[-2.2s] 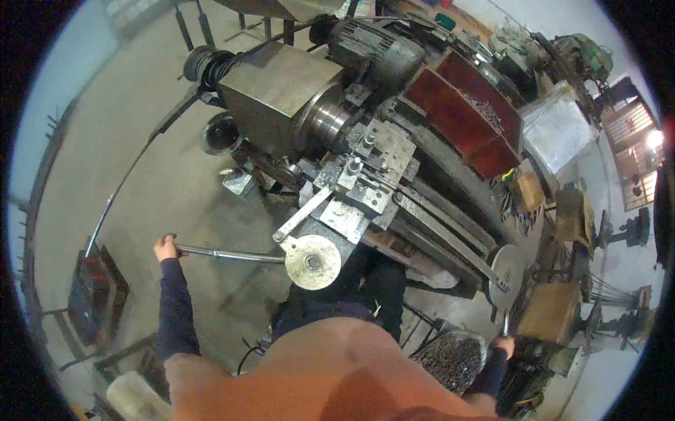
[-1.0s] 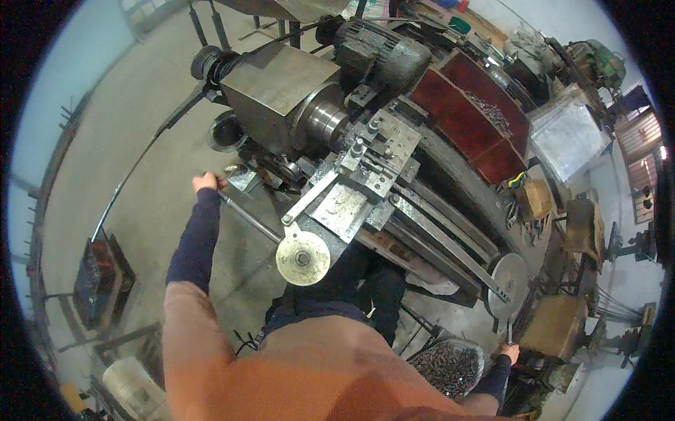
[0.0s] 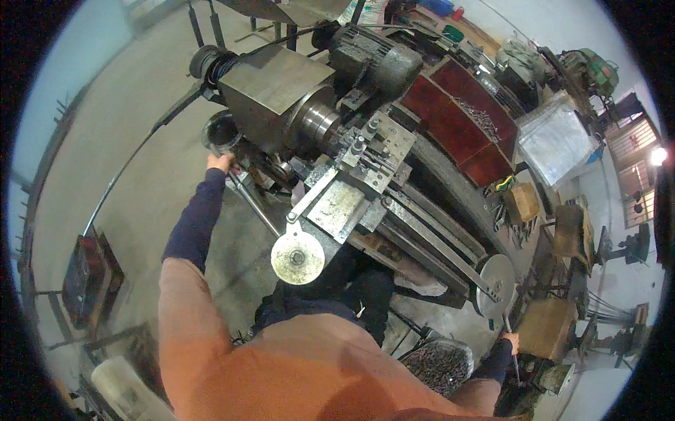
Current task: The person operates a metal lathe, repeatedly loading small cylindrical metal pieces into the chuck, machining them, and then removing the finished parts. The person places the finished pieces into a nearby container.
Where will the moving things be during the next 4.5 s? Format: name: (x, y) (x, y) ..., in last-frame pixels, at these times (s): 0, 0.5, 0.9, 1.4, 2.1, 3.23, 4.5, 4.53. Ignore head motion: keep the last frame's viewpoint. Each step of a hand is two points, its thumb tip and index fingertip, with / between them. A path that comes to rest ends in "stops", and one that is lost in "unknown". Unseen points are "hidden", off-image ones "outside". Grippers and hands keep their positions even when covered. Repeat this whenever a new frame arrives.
steel lever with large grey disc: (510, 335) (511, 351) stops
long steel collet lever: (132, 160) (132, 160) (132, 160) (120, 170) (164, 169) stops
small cylindrical metal piece: (342, 132) (342, 132) (342, 132) (332, 130) (481, 111) hidden hidden hidden
left hand: (225, 156)/(225, 159) (234, 179)/(226, 176) (235, 180)/(230, 176) (129, 164)/(124, 167) (172, 188)/(158, 183) (267, 173)/(263, 168) (361, 242)/(354, 242) (361, 240)/(353, 239)
right hand: (507, 332)/(513, 334) (476, 338)/(486, 332) (491, 266)/(497, 249) (333, 141)/(338, 135) (476, 139)/(483, 118) (433, 352)/(439, 353) (369, 283)/(360, 263) (370, 280)/(359, 260)

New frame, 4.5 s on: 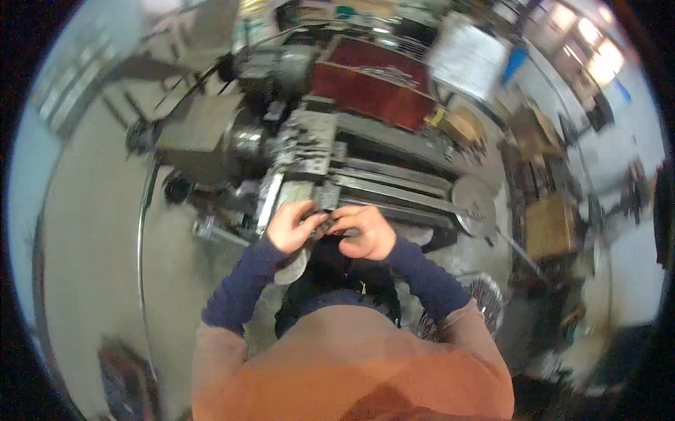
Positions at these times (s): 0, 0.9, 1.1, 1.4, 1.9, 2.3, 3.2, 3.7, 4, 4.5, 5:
short steel lever with brass disc: (227, 236) (227, 236) (227, 236) (227, 236) (227, 236) (227, 236) (226, 239) (229, 237) (224, 239) (215, 251) (211, 273)
steel lever with large grey disc: (521, 255) (521, 255) (521, 255) (521, 255) (521, 255) (521, 255) (502, 253) (494, 261) (492, 261) (505, 250) (491, 259)
long steel collet lever: (139, 253) (131, 238) (137, 263) (140, 263) (110, 239) (110, 253) stops
lathe tool slide with tool posts: (306, 144) (306, 144) (306, 144) (306, 144) (306, 144) (306, 144) (304, 146) (305, 147) (300, 146) (304, 150) (297, 157)
small cylindrical metal piece: (326, 221) (270, 140) (268, 143) (269, 142) (275, 141) (268, 144) stops
left hand: (320, 218)/(315, 221) (135, 239)/(128, 232) (130, 280)/(125, 276) (149, 279)/(140, 280) (104, 262)/(101, 257) (193, 233)/(185, 231) (186, 209)/(181, 210) (191, 205)/(187, 205) (187, 208)/(182, 208) (166, 240)/(161, 240) (165, 284)/(158, 284)
right hand: (344, 247)/(326, 234) (279, 148)/(277, 143) (274, 152)/(273, 145) (276, 150)/(272, 144) (279, 148)/(277, 144) (344, 161)/(335, 143) (498, 263)/(506, 263) (493, 278)/(502, 279) (489, 276)/(498, 278) (506, 259)/(513, 261) (491, 277)/(500, 282)

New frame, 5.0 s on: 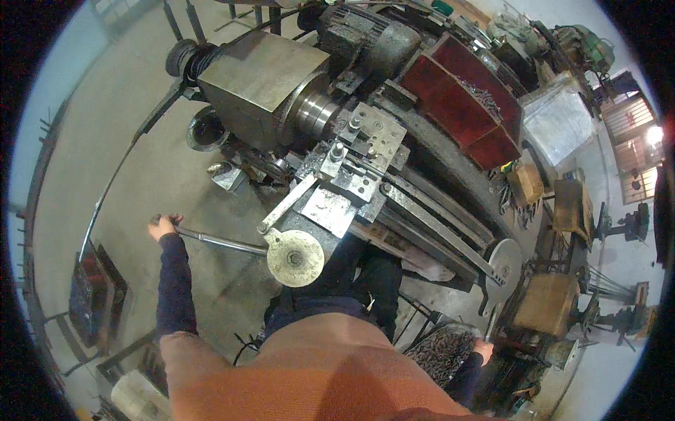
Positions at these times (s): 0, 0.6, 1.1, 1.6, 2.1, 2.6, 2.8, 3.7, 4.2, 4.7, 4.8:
steel lever with large grey disc: (490, 327) (512, 315) (521, 328) stops
left hand: (164, 217)/(158, 214) (155, 217)/(154, 218) (224, 171)/(217, 167) (224, 178)/(220, 172) (306, 164)/(305, 157) (321, 158)/(321, 154) (309, 156)/(311, 151) (325, 157)/(327, 148) (300, 163)/(302, 152) (268, 159)/(270, 148) (248, 156)/(249, 147)
right hand: (480, 338)/(484, 346) (509, 320)/(513, 323) (479, 328)/(492, 324) (476, 288)/(475, 273) (342, 231)/(334, 206) (340, 229)/(332, 202) (356, 228)/(348, 203) (392, 259)/(382, 237) (379, 255)/(378, 230) (362, 230)/(361, 204) (361, 227)/(359, 195)

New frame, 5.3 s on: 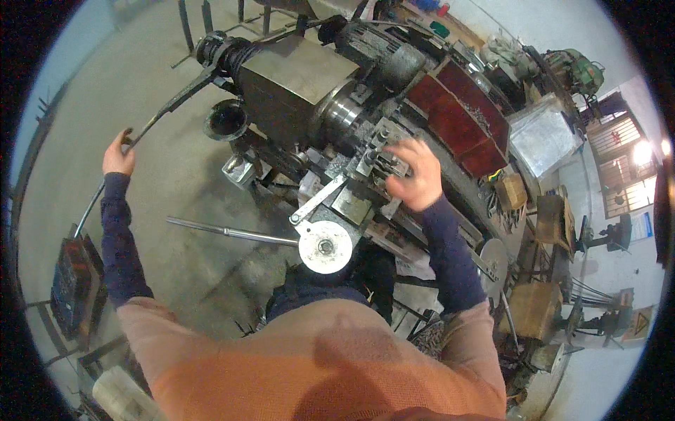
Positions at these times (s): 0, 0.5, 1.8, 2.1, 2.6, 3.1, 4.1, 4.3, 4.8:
long steel collet lever: (129, 147) (135, 164) (166, 185) (166, 185) (166, 185) (167, 166) (142, 123) (132, 151) (132, 151)
small cylindrical metal piece: (360, 126) (354, 121) (374, 198) (379, 213) (386, 178) (356, 125) stops
left hand: (128, 147)/(124, 131) (125, 186)/(113, 191) (369, 197)/(361, 198) (370, 215)/(376, 205) (319, 190)/(326, 170) (157, 194)/(149, 179) (146, 134)/(144, 124) (216, 161)/(211, 151) (204, 174)/(204, 165)
right hand: (391, 174)/(387, 149) (359, 123)/(359, 120) (384, 230)/(374, 212) (390, 250)/(375, 221) (398, 203)/(387, 182) (360, 131)/(360, 126) (367, 133)/(363, 126) (412, 148)/(407, 132) (505, 284)/(509, 279)

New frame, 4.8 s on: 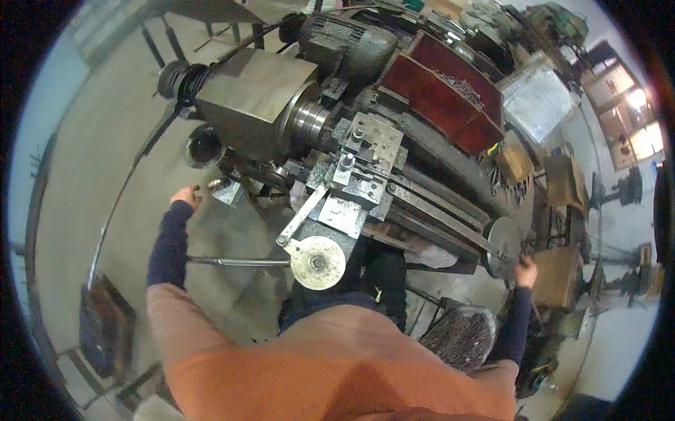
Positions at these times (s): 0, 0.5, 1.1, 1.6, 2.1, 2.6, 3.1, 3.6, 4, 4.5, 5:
short steel lever with brass disc: (228, 262) (231, 257) (232, 253) (228, 251) (256, 214) (254, 216) (250, 206) stops
steel lever with large grey disc: (535, 310) (519, 295) (497, 310) (499, 305) (504, 307) (509, 299) (525, 307) stops
long steel collet lever: (120, 193) (120, 193) (120, 193) (120, 193) (120, 193) (120, 193) (120, 193) (120, 193) (120, 193) (128, 204) (156, 211)
lathe tool slide with tool posts: (366, 159) (370, 162) (367, 165) (369, 162) (375, 148) (370, 146) stops
small cylindrical metal piece: (330, 129) (330, 129) (330, 129) (330, 129) (330, 129) (330, 129) (330, 129) (330, 129) (330, 129) (324, 126) (414, 128)
left hand: (201, 197)/(199, 187) (170, 242)/(171, 239) (170, 232)/(170, 223) (174, 232)/(174, 232) (219, 170)/(220, 171) (215, 167)/(219, 170) (202, 176)/(197, 174) (230, 186)/(222, 186) (211, 190)/(208, 184) (123, 209)/(119, 216) (156, 238)/(145, 240)
right hand: (519, 268)/(523, 262) (515, 300)/(520, 299) (490, 320)/(494, 320) (492, 318)/(498, 319) (498, 314)/(503, 318) (504, 308)/(510, 312) (495, 305)/(510, 299) (474, 304)/(481, 297) (480, 216)/(485, 195) (328, 141)/(334, 128) (410, 137)/(418, 135)

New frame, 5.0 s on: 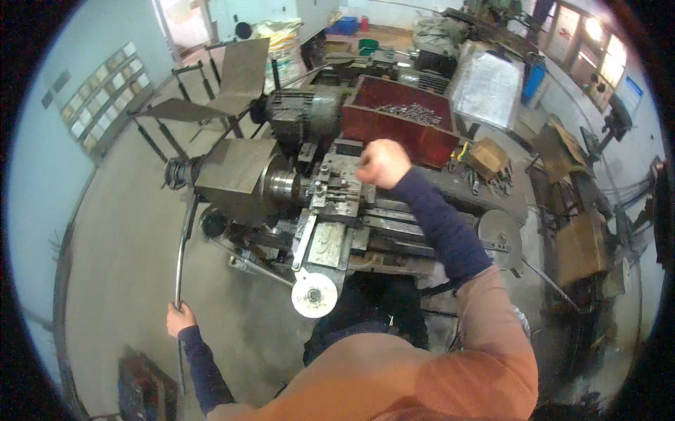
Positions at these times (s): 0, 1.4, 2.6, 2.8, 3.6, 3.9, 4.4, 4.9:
long steel collet lever: (179, 274) (179, 275) (179, 275) (179, 275) (159, 275) (149, 259) (150, 269) (150, 269)
small cylindrical metal piece: hidden hidden (346, 230) (325, 187) (327, 182) (330, 182) (313, 186) (313, 186)
left hand: (183, 300)/(174, 304) (268, 244)/(266, 239) (328, 243)/(329, 241) (237, 230)/(231, 218) (153, 295)/(150, 291) (138, 279)/(136, 274) (243, 262)/(235, 259) (224, 260)/(217, 255)
right hand: (360, 170)/(368, 165) (488, 327)/(494, 323) (360, 249)/(341, 242) (326, 198)/(318, 189) (317, 190)/(315, 185) (318, 192)/(316, 186) (386, 219)/(376, 197) (533, 274)/(539, 262)

